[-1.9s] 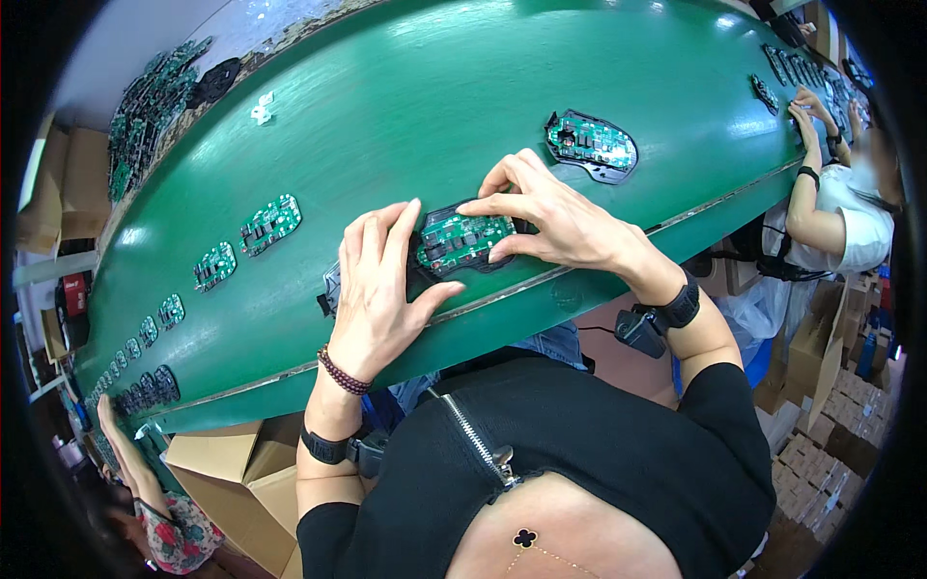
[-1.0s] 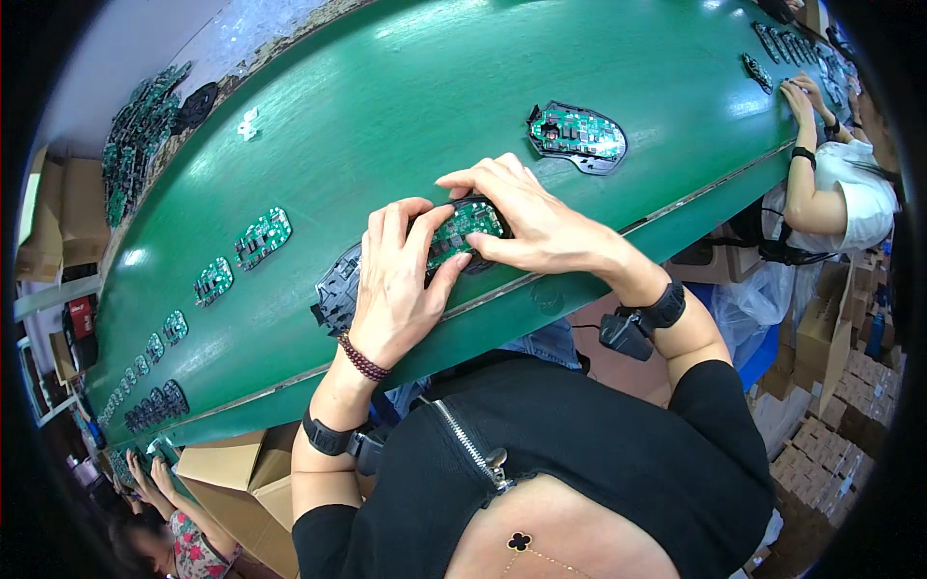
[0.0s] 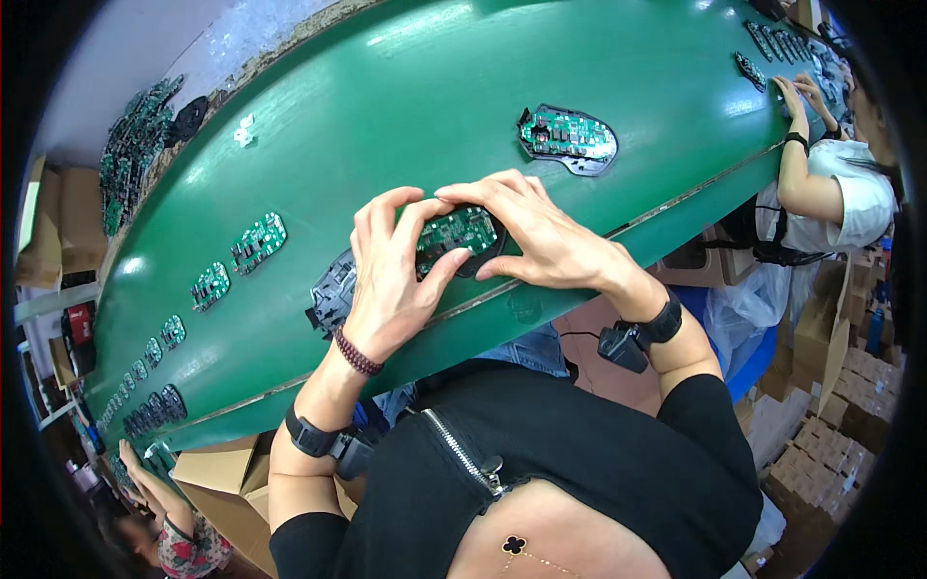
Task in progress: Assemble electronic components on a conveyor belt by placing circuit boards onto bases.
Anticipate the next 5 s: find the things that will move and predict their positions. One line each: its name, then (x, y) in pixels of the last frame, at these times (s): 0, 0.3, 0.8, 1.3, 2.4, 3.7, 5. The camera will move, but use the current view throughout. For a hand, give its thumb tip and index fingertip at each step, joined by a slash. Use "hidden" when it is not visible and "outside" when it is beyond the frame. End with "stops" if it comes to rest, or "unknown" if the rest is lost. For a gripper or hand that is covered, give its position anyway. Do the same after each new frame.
green circuit board: (455, 239) (458, 243) (471, 222) (466, 216) stops
black mouse base: (458, 243) (458, 239) (476, 228) (469, 221) stops
green circuit board: (258, 242) (258, 242) (258, 242) (258, 242) (258, 242) (303, 311) (319, 298)
black mouse base: (335, 292) (335, 292) (335, 292) (335, 292) (321, 304) (300, 315) (312, 305)
small white piece: (243, 138) (243, 138) (219, 152) (203, 161) (186, 196) stops
left hand: (454, 251)/(436, 205) (436, 240)/(418, 224) (276, 124)/(260, 101) (216, 154)/(211, 152) (339, 299)/(331, 294) (331, 342)/(276, 288) (344, 309)/(319, 272)
right hand: (484, 274)/(441, 190) (474, 264)/(452, 187) (492, 209)/(482, 174) (405, 292)/(336, 217) (309, 247)/(271, 192) (363, 307)/(321, 270) (367, 314)/(305, 251)

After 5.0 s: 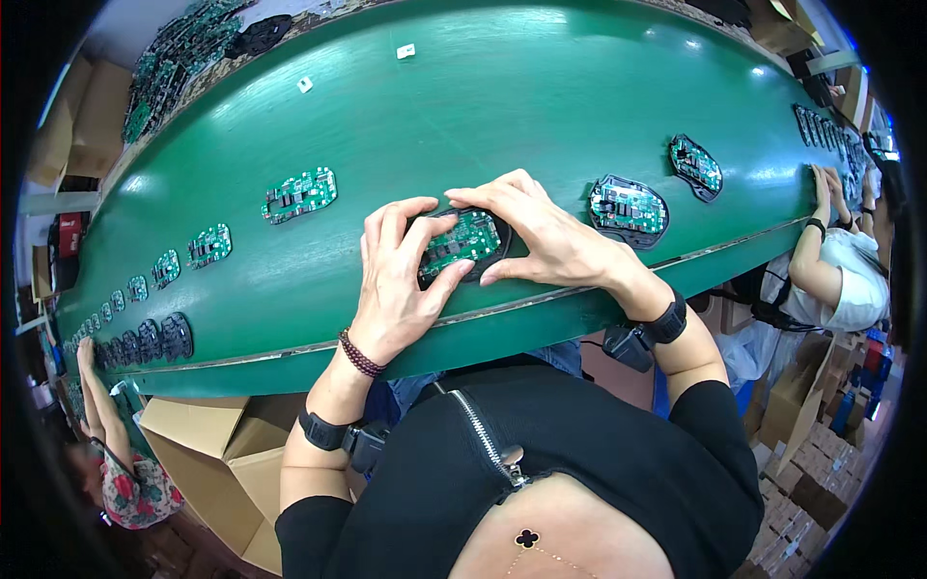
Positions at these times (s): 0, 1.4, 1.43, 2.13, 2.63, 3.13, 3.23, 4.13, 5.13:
green circuit board: (461, 243) (471, 239) (470, 239) (467, 241) (462, 249) (459, 221) (474, 209) (542, 203) (542, 203)
black mouse base: (463, 246) (473, 243) (473, 243) (469, 245) (462, 242) (462, 226) (477, 214) (543, 209) (543, 209)
green circuit board: (300, 194) (300, 194) (300, 194) (300, 194) (300, 194) (300, 194) (300, 194) (300, 194) (232, 119)
left hand: (461, 265)/(449, 218) (464, 262)/(456, 213) (464, 262)/(456, 213) (465, 259)/(455, 218) (443, 242)/(432, 229) (437, 210)/(431, 194) (431, 168)/(421, 137) (177, 200)/(156, 163) (244, 139)/(229, 103)
right hand: (488, 276)/(451, 189) (477, 246)/(452, 195) (477, 246)/(452, 195) (487, 281)/(448, 193) (471, 252)/(459, 213) (488, 195)/(476, 182) (508, 184)/(503, 172) (573, 145)/(568, 133) (569, 148)/(561, 138)

